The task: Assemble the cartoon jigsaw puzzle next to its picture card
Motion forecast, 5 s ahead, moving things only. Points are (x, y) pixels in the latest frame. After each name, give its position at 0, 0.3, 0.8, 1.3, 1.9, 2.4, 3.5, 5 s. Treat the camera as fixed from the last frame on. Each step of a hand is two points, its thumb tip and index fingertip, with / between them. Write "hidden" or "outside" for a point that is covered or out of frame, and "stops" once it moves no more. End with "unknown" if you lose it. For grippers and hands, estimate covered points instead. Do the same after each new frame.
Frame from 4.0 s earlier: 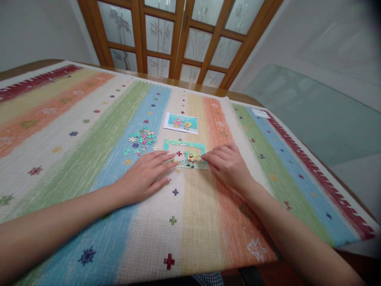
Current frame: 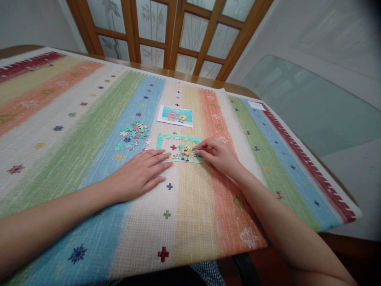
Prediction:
small turquoise and yellow jigsaw piece: (195, 152) (196, 153) (194, 151) (193, 150) (198, 144) (196, 148) (191, 151) (191, 151)
right hand: (197, 151)/(196, 151) (199, 155)/(194, 153) (199, 153)/(191, 153) (197, 151)/(192, 154) (197, 148)/(198, 148) (197, 148)/(196, 150) (191, 150)/(188, 154) (192, 151)/(190, 154)

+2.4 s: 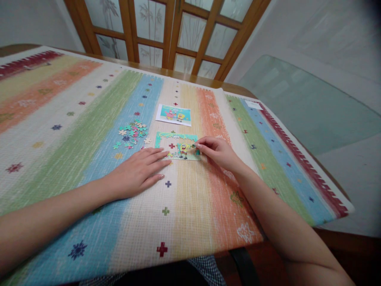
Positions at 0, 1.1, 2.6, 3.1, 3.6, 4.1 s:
small turquoise and yellow jigsaw piece: (194, 146) (190, 149) (189, 150) (189, 152) stops
right hand: (195, 146)/(194, 149) (189, 148)/(186, 152) (191, 149)/(188, 152) (190, 154)/(187, 153) (195, 156)/(190, 157) (194, 156)/(192, 160)

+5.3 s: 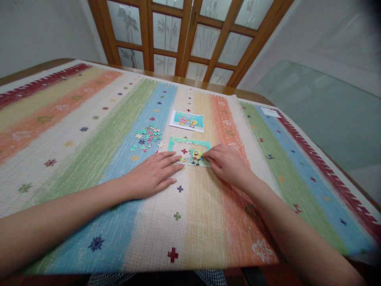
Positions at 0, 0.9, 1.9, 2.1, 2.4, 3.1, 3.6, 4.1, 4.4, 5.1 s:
small turquoise green jigsaw piece: hidden hidden (154, 137) (160, 140) (179, 156) (191, 162) (210, 150) (206, 154) stops
left hand: (175, 181)/(183, 167) (170, 169)/(174, 163) (157, 139)/(153, 138) (163, 142)/(157, 142) (180, 161)/(176, 167) (186, 174)/(182, 175) (179, 176)/(188, 164) stops
right hand: (209, 159)/(201, 159) (211, 158)/(203, 158) (212, 160)/(202, 160) (211, 160)/(202, 160) (211, 155)/(204, 152) (193, 162)/(199, 172) (212, 149)/(215, 157) (205, 153)/(210, 160) (205, 154)/(209, 160) (205, 153)/(208, 155)

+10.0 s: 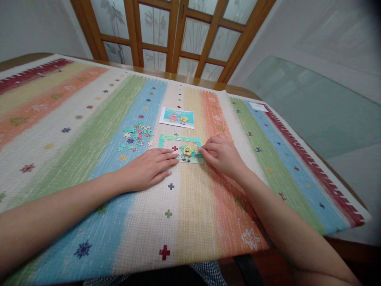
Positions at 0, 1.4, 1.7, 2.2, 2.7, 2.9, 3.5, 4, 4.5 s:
small pale turquoise jigsaw piece: hidden hidden (128, 132) (129, 133) (148, 136) (157, 147) (174, 166) (173, 168) (183, 148)
left hand: (171, 173)/(179, 163) (136, 129)/(136, 128) (130, 137)/(127, 132) (131, 136)/(129, 134) (150, 136)/(146, 141) (158, 151)/(158, 150) (171, 172)/(176, 161) (172, 175)/(177, 164) (167, 168)/(174, 160)
right hand: (199, 150)/(200, 156) (203, 147)/(202, 153) (203, 147)/(203, 153) (202, 148)/(202, 154) (200, 149)/(199, 154) (197, 151)/(196, 156) (179, 165)/(177, 170) (182, 177)/(170, 179) (187, 150)/(183, 153)

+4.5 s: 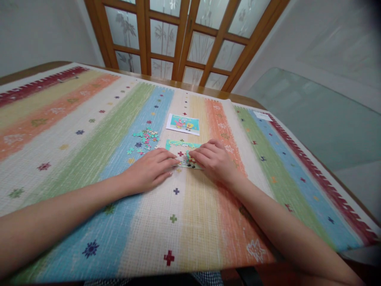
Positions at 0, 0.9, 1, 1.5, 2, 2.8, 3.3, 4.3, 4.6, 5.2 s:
left hand: (173, 173)/(180, 165) (174, 178)/(180, 167) (174, 178)/(181, 166) (174, 178)/(180, 166) (173, 178)/(180, 166) (173, 178)/(180, 167) (173, 177)/(181, 165) (158, 150)/(158, 146) (160, 149)/(158, 147) (162, 143)/(157, 151)
right hand: (193, 156)/(188, 158) (188, 151)/(184, 153) (188, 151)/(185, 152) (193, 149)/(189, 146) (191, 154)/(187, 152) (191, 151)/(185, 149) (193, 153)/(186, 151) (199, 150)/(191, 151) (197, 151)/(190, 151) (194, 151)/(187, 151)

